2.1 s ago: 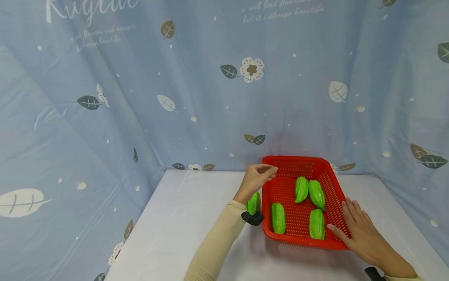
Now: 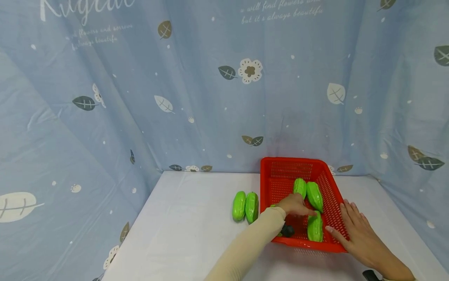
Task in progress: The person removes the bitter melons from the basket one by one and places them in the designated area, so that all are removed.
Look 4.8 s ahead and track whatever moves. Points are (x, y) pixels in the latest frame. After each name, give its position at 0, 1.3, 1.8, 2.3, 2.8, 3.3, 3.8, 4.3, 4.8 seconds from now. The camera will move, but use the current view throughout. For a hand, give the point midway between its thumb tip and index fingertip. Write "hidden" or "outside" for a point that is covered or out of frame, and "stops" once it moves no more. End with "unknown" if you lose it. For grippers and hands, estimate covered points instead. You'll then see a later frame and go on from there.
green bitter melon: (315, 226) (313, 225) (311, 223) (307, 220) (305, 217) (304, 214) (298, 211) (293, 205) (285, 196)
left hand: (310, 219) (312, 220) (311, 219) (306, 214) (303, 214) (304, 211) (298, 206) (292, 200) (284, 192)

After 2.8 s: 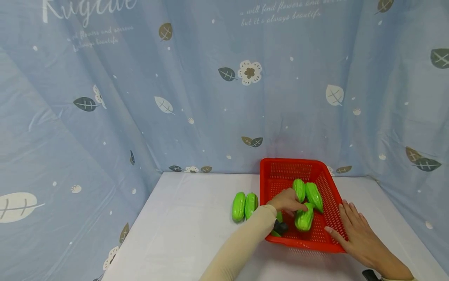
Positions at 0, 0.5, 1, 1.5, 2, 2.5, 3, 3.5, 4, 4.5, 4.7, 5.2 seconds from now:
green bitter melon: (304, 217) (303, 215) (298, 211) (292, 205) (285, 196) (279, 192) (270, 190) (260, 190) (253, 188) (243, 186) (239, 186) (230, 187)
left hand: (303, 214) (303, 211) (297, 206) (292, 201) (284, 192) (276, 188) (267, 186) (256, 185) (248, 185) (238, 183) (234, 183) (225, 184)

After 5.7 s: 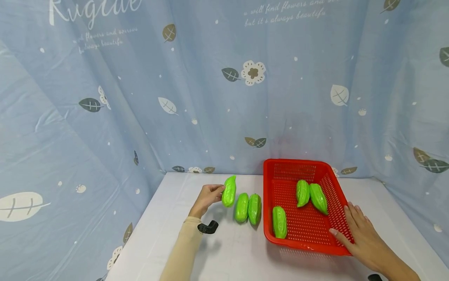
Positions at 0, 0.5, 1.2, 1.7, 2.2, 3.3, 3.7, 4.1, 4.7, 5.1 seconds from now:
green bitter melon: (229, 191) (227, 198) (229, 203) stops
left hand: (224, 188) (222, 195) (224, 199) (225, 201) (226, 201) (217, 194) (218, 186) (225, 177) (250, 163) (271, 160)

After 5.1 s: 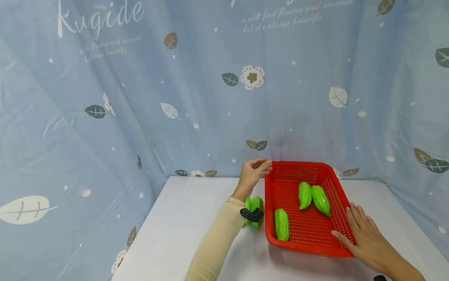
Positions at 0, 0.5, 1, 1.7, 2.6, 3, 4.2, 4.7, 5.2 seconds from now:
left hand: (271, 162) (293, 169) (300, 180) (303, 187) (304, 197) (304, 199) (306, 200) (306, 199) (300, 193)

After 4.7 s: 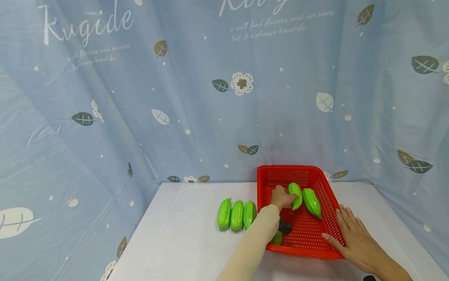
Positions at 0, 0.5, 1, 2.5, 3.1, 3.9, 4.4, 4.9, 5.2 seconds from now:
green bitter melon: (295, 196) (291, 194) (289, 192) (275, 190) (267, 190) (251, 192) (240, 193) (229, 196) (221, 198)
left hand: (297, 201) (291, 196) (288, 194) (273, 190) (264, 191) (247, 194) (237, 195) (224, 198) (216, 200)

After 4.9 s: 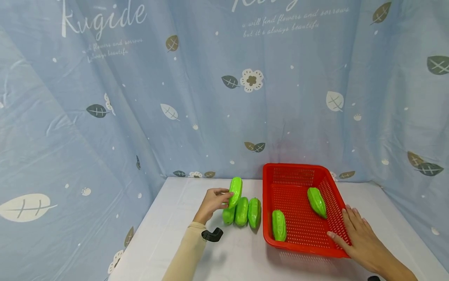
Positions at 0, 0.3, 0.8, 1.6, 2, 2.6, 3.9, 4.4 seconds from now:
green bitter melon: (235, 192) (228, 194) (220, 197) (217, 204) (217, 206) stops
left hand: (230, 194) (222, 195) (215, 200) (212, 206) (213, 208) (213, 209) (210, 210) (203, 203)

